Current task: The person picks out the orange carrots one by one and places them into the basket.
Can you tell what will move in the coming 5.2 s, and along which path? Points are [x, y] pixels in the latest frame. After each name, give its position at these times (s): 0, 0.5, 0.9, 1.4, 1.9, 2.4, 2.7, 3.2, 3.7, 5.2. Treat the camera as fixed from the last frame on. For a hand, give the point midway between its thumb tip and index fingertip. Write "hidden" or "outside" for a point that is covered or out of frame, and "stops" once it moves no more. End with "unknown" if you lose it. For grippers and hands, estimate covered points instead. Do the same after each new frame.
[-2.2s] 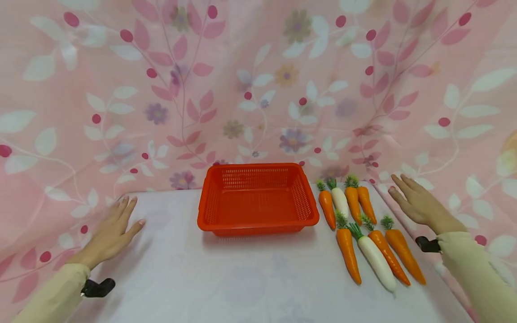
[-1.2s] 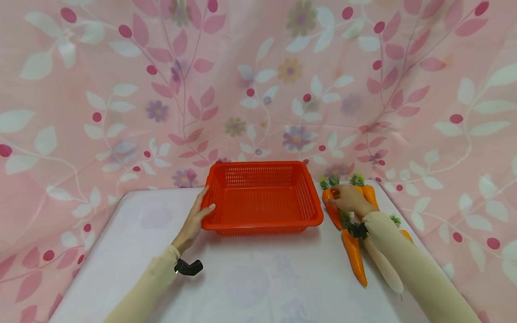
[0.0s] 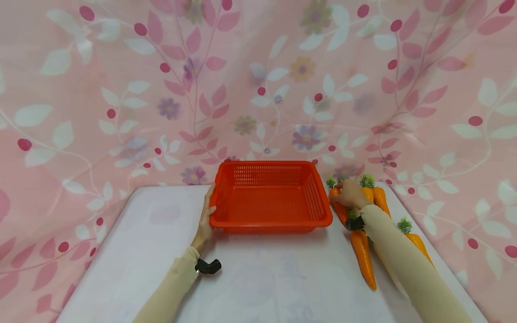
small orange carrot: [338, 206] [339, 205] [333, 197] [327, 178] [306, 176] [276, 180] [264, 185] [248, 191] [243, 198] [235, 200]
right hand: [332, 193] [334, 191] [330, 182] [327, 161] [305, 160] [277, 167] [266, 171] [249, 178] [243, 186] [234, 189]

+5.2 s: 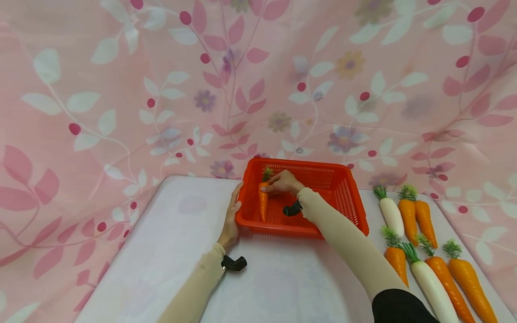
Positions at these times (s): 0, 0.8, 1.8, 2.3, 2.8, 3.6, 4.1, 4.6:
right hand: [262, 187] [272, 191] [371, 175] [407, 201] [409, 208] [406, 213] [407, 213] unknown

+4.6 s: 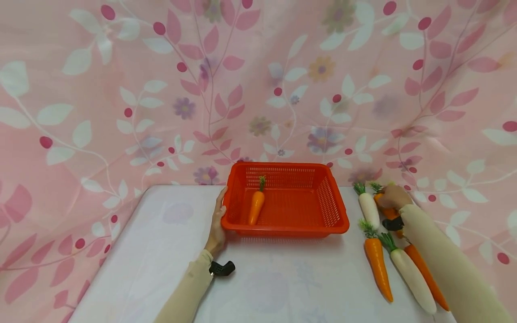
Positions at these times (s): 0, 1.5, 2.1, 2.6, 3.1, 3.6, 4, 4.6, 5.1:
small orange carrot: hidden [365, 188] [333, 181] [299, 182] [278, 196] [265, 206] [260, 206] stops

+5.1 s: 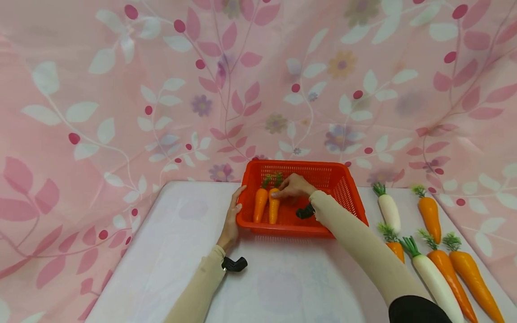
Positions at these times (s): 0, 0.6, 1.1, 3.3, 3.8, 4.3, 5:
small orange carrot: [431, 217] [431, 217] hidden [430, 219] hidden hidden [401, 196]
right hand: [274, 193] [304, 175] [376, 163] [425, 214] unknown

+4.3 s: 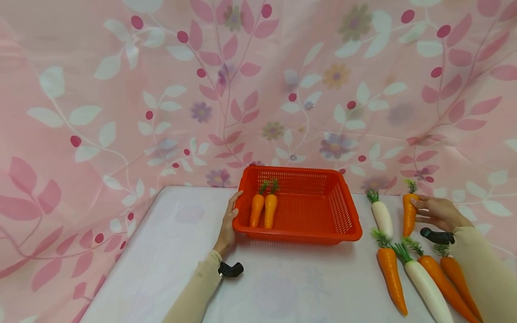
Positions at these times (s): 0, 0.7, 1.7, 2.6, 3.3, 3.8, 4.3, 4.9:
small orange carrot: hidden [392, 201] [358, 194] [318, 198] [297, 206] [291, 209] [286, 212] [285, 212]

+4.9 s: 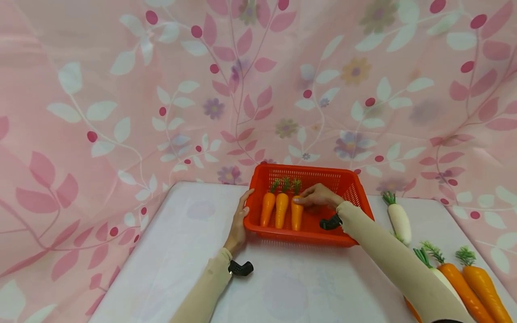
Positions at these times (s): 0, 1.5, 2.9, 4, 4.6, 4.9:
large orange carrot: [412, 309] [412, 309] [412, 309] [435, 297] [426, 290] [419, 284]
right hand: [295, 201] [316, 193] [405, 250] [400, 263] [402, 257] [400, 253]

